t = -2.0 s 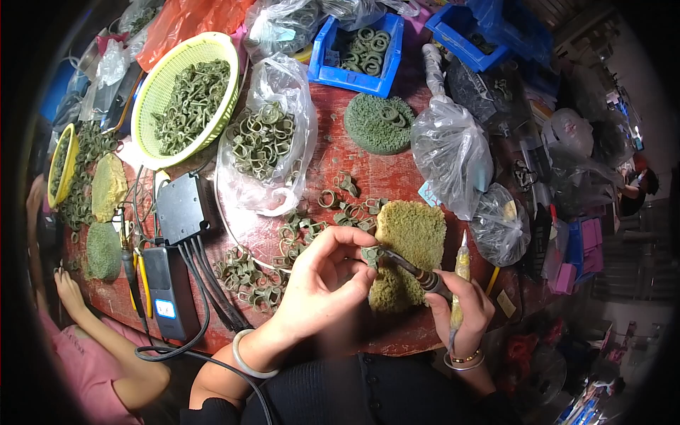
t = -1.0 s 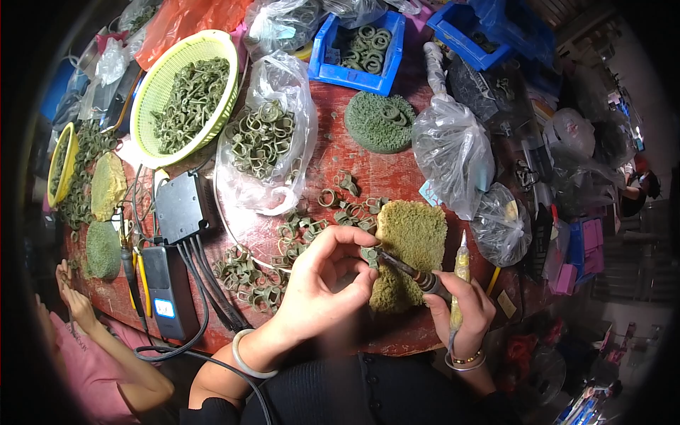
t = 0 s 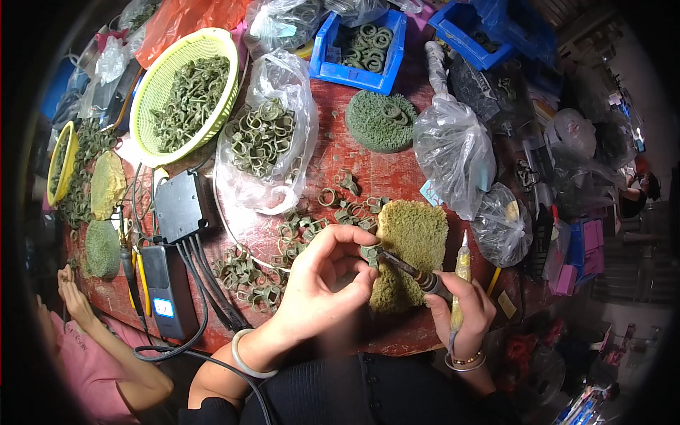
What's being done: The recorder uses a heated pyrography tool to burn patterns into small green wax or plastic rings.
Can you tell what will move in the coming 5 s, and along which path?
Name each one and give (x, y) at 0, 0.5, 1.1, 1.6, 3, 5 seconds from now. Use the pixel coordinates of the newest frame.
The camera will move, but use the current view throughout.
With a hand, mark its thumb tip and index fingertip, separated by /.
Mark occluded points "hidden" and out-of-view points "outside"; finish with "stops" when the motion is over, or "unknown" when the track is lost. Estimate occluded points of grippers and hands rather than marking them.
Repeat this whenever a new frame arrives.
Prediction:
black-handled heated pyrography tool: (422, 277) (452, 270) (422, 281) (419, 281) (447, 270) (422, 281)
yellow tape-wrapped carving tool: (460, 285) (484, 286) (460, 287) (458, 287) (481, 287) (462, 286)
right hand: (423, 293)/(441, 273) (450, 286)/(468, 269) (421, 296)/(441, 276) (419, 294)/(440, 274) (448, 286)/(466, 270) (422, 297)/(443, 276)

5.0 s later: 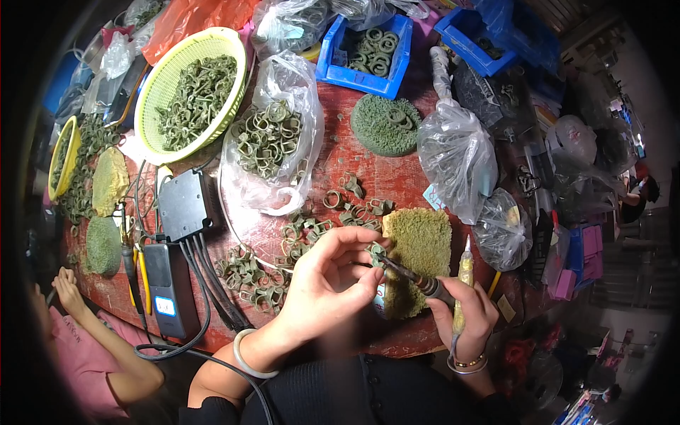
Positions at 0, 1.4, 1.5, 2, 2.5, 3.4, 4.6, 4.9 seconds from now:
black-handled heated pyrography tool: (424, 284) (423, 288) (423, 289) (421, 289) (422, 289) (452, 276) (431, 283) (431, 284)
yellow tape-wrapped carving tool: (463, 289) (462, 292) (462, 293) (460, 293) (460, 293) (485, 291) (468, 292) (467, 292)
right hand: (424, 299)/(445, 278) (425, 303)/(444, 286) (425, 303)/(443, 286) (421, 303)/(442, 285) (423, 304)/(443, 286) (453, 292)/(475, 277) (429, 300)/(451, 282) (430, 299)/(450, 282)

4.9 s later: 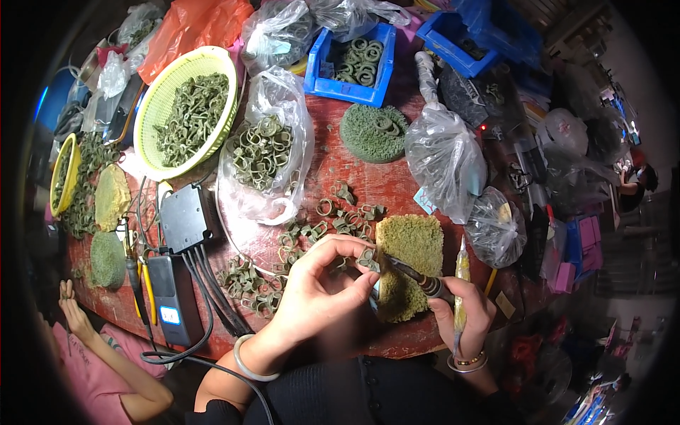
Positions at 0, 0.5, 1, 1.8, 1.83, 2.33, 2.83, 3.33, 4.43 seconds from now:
black-handled heated pyrography tool: (425, 283) (424, 284) (419, 282) (418, 286) (418, 286) (449, 277) (422, 285) (421, 284) (422, 290)
yellow tape-wrapped carving tool: (461, 289) (461, 289) (458, 289) (457, 292) (457, 292) (483, 290) (461, 291) stops
right hand: (425, 298)/(444, 280) (425, 300)/(444, 282) (422, 297)/(440, 279) (424, 301)/(441, 283) (424, 301)/(441, 283) (448, 293)/(466, 277) (423, 299)/(443, 281) (425, 300)/(443, 282) (427, 304)/(444, 285)

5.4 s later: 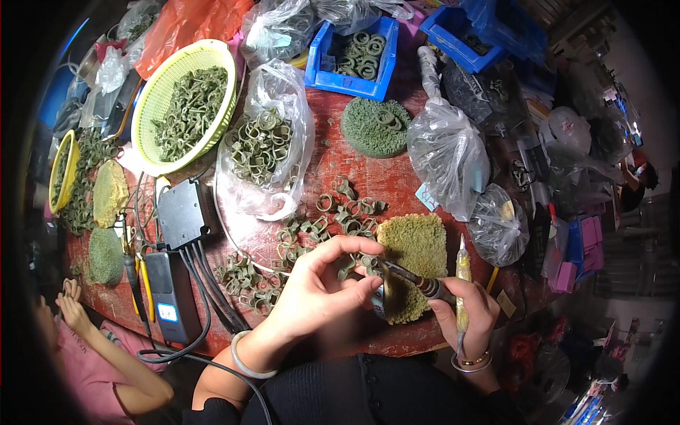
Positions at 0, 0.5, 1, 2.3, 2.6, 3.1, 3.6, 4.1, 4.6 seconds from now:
black-handled heated pyrography tool: (424, 284) (441, 281) (441, 272) (447, 267) (445, 269) (444, 271) (426, 281) (497, 297) (466, 273)
yellow tape-wrapped carving tool: (462, 288) (472, 289) (475, 289) (479, 287) (477, 287) (477, 290) (463, 287) (468, 282) (460, 271)
small green wax ring: (371, 263) (369, 261) (361, 256) hidden (333, 264) (345, 266) (348, 267) (352, 271) (359, 282)
small green wax ring: hidden hidden hidden hidden (359, 256) (369, 252) (374, 262) (373, 272) (383, 290)
left hand: (374, 284)/(375, 250) (370, 279)/(377, 247) (337, 252)/(377, 242) (361, 272)/(358, 262) (361, 266)/(356, 263) (372, 278)/(370, 253) (375, 282)/(370, 258) (365, 289)/(375, 257) (374, 309)/(385, 280)
right hand: (429, 300)/(445, 282) (436, 297)/(455, 280) (444, 290)/(464, 274) (449, 285)/(469, 272) (450, 288)/(468, 274) (448, 289)/(466, 275) (424, 298)/(444, 279) (442, 299)/(444, 261) (422, 285)/(425, 266)

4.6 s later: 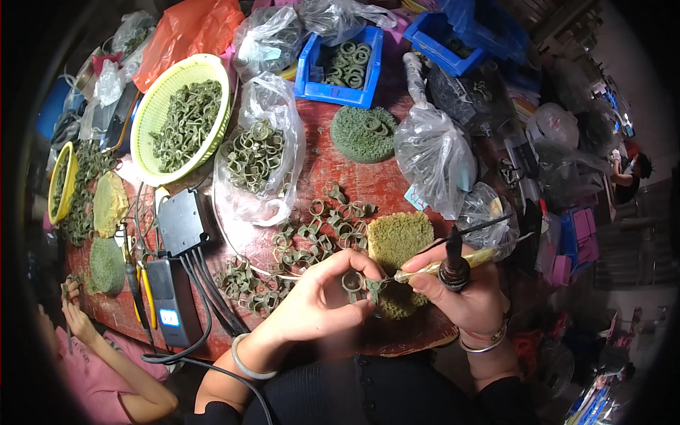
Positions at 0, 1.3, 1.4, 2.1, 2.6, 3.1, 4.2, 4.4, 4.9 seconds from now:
black-handled heated pyrography tool: (454, 268) (401, 282) (404, 280) (478, 287) (417, 314) (407, 303) (457, 285) (449, 291) (462, 278)
yellow tape-wrapped carving tool: (448, 266) (438, 281) (437, 278) (461, 274) (443, 291) (430, 275) (453, 269) (454, 271) (446, 269)
small green wax ring: (352, 282) (350, 280) (350, 278) (337, 288) (339, 292) hidden (337, 289) stops
left hand: (367, 307)/(376, 278) (365, 303)/(370, 263) (365, 303)/(371, 264) (374, 302)/(381, 273) (372, 301)/(381, 275) (370, 305)/(383, 283) (366, 294)/(378, 270) stops
right hand: (412, 282)/(413, 263) (397, 279)/(389, 257) (398, 281)/(388, 259) (418, 285)/(422, 268) (396, 295)/(401, 280) (397, 291)/(395, 277) (408, 285)/(406, 281) (408, 286)/(407, 282) (414, 278)/(411, 279)

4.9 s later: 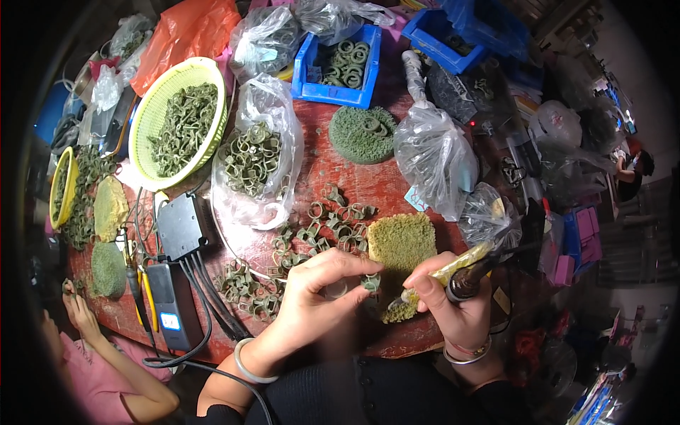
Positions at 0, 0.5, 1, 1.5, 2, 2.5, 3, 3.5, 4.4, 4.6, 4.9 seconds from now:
black-handled heated pyrography tool: (464, 282) (469, 290) (458, 284) (486, 280) (426, 286) (408, 286) stops
yellow tape-wrapped carving tool: (448, 272) (447, 279) (439, 277) (485, 274) (460, 287) (446, 288) stops
small green wax ring: (335, 288) (335, 280) (333, 283) (326, 273) hidden hidden hidden hidden hidden hidden hidden
small green wax ring: (371, 283) (362, 275) (359, 280) (357, 264) (353, 265) stops
left hand: (364, 294)/(376, 269) (367, 289)/(370, 261) (366, 294)/(369, 266) (354, 269)/(362, 246) (338, 264)/(359, 248) stops
right hand: (415, 282)/(412, 282) (413, 290)/(417, 279) (405, 288)/(405, 278) (452, 278)/(461, 259) (423, 299)/(440, 280) (409, 298)/(427, 280) stops

